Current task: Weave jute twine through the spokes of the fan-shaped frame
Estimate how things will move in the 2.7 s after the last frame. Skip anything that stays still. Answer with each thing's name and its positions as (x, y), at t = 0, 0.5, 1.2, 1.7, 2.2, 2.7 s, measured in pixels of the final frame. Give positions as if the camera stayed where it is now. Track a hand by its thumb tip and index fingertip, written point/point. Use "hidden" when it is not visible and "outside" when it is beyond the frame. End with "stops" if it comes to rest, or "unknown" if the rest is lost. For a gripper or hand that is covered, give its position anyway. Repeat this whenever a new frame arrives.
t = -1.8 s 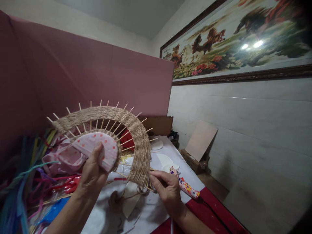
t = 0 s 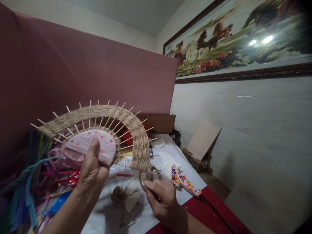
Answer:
fan-shaped woven frame with pink dotted center: (97, 133) (104, 136) (112, 140) (112, 141) (107, 141) (120, 148)
jute twine: (142, 187) (141, 186) (153, 170) (155, 170) (154, 171) (154, 173)
right hand: (148, 192)/(143, 187) (147, 192)/(142, 187) (156, 170)/(153, 172) (160, 170)/(157, 170) (161, 172)/(159, 171) (156, 171)/(155, 174)

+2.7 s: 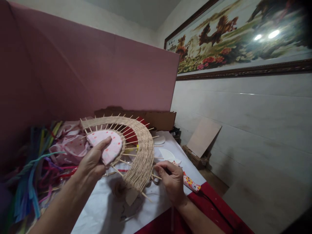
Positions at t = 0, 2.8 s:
fan-shaped woven frame with pink dotted center: (120, 144) (123, 159)
jute twine: (154, 168) (159, 154)
left hand: (113, 140)/(113, 136) (111, 146)/(115, 146)
right hand: (156, 167)/(155, 170) (163, 157)/(162, 159)

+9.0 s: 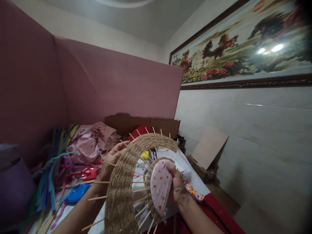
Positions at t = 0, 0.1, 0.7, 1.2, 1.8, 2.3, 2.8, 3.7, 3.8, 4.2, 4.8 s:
fan-shaped woven frame with pink dotted center: (141, 181) (142, 181) (149, 179) (151, 177) (154, 174) (152, 177) (155, 174) (159, 169) stops
jute twine: hidden (124, 145) (129, 152) (131, 154) (131, 155) (131, 155) (132, 156) (130, 155) (130, 155) (134, 158) (133, 160)
left hand: (129, 148)/(130, 143) (130, 149)/(130, 144) (132, 155)/(132, 151) (133, 156)/(135, 151) (129, 155)/(134, 154) (130, 157)/(132, 157) (130, 155)/(132, 157) (129, 148)/(138, 157) (131, 148)/(139, 158) (137, 157)/(137, 163) (132, 160)/(133, 163)
right hand: (167, 164)/(161, 167) (167, 165)/(162, 167) (170, 162)/(165, 165) (172, 162)/(167, 163) (174, 159)/(170, 162) (172, 160)/(169, 161) (174, 160)/(171, 160) (178, 159)/(174, 159) stops

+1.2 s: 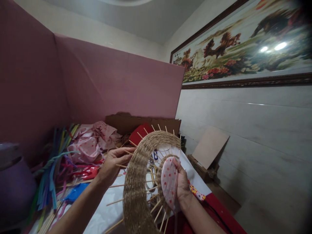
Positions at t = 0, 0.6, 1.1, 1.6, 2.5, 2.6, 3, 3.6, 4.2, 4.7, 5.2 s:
fan-shaped woven frame with pink dotted center: (152, 177) (155, 174) (154, 177) (156, 174) (160, 169) (160, 169) (161, 168) (159, 166) (161, 166) (164, 164) (165, 162)
jute twine: (132, 153) (132, 155) (132, 155) (133, 156) (131, 155) (132, 155) (135, 158) (134, 159) (136, 161) (138, 155) (137, 155)
left hand: (134, 156)/(136, 150) (130, 155)/(135, 154) (132, 156)/(133, 157) (132, 155)/(133, 156) (130, 148)/(139, 156) (132, 148)/(140, 157) (138, 156)/(139, 162) (133, 160)/(134, 163) (137, 160)/(136, 163) (138, 155)/(140, 164) (135, 152)/(142, 162)
right hand: (173, 161)/(168, 163) (175, 159)/(171, 161) (173, 160)/(170, 161) (175, 159)/(172, 159) (180, 159)/(176, 159) (180, 159)/(176, 158) (181, 159)/(178, 157) (181, 158)/(177, 158) (182, 159)/(178, 158) (184, 158)/(178, 156) (187, 158)/(181, 156)

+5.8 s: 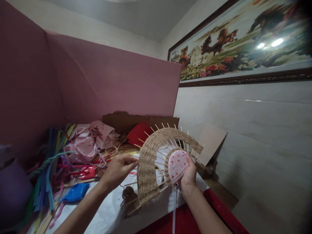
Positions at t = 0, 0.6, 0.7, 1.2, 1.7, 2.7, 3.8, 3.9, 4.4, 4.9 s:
fan-shaped woven frame with pink dotted center: (165, 158) (166, 157) (166, 157) (168, 155) (169, 154) (171, 154) (172, 153) stops
jute twine: (137, 162) (137, 163) (137, 163) (138, 166) (138, 165) (139, 170) (138, 175) (138, 175) (140, 178) (139, 179)
left hand: (139, 162)/(140, 164) (136, 163)/(137, 167) (136, 163)/(136, 167) (135, 166)/(137, 172) (135, 167)/(143, 168) (139, 173)/(134, 183) (135, 173)/(130, 183) (135, 173)/(131, 183) (135, 176)/(137, 185) (135, 175)/(133, 183)

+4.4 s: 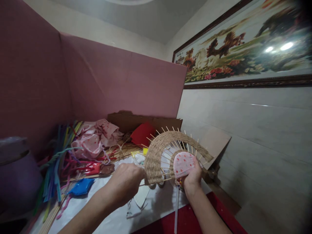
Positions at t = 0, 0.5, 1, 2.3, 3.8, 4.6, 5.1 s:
fan-shaped woven frame with pink dotted center: (175, 154) (176, 153) (178, 153) (181, 151) (183, 145) stops
jute twine: (144, 176) (143, 176) (143, 173) (151, 171) (149, 164) (144, 161) (147, 163)
left hand: (140, 174)/(141, 182) (140, 173)/(138, 180) (135, 172)/(134, 181) (149, 176)/(154, 179) (151, 168)/(153, 174) (142, 160)/(142, 163) (149, 162)/(146, 165)
right hand: (194, 158)/(188, 155) (195, 158)/(189, 155) (195, 158)/(189, 156) (202, 158)/(194, 153) (189, 152)/(192, 149) stops

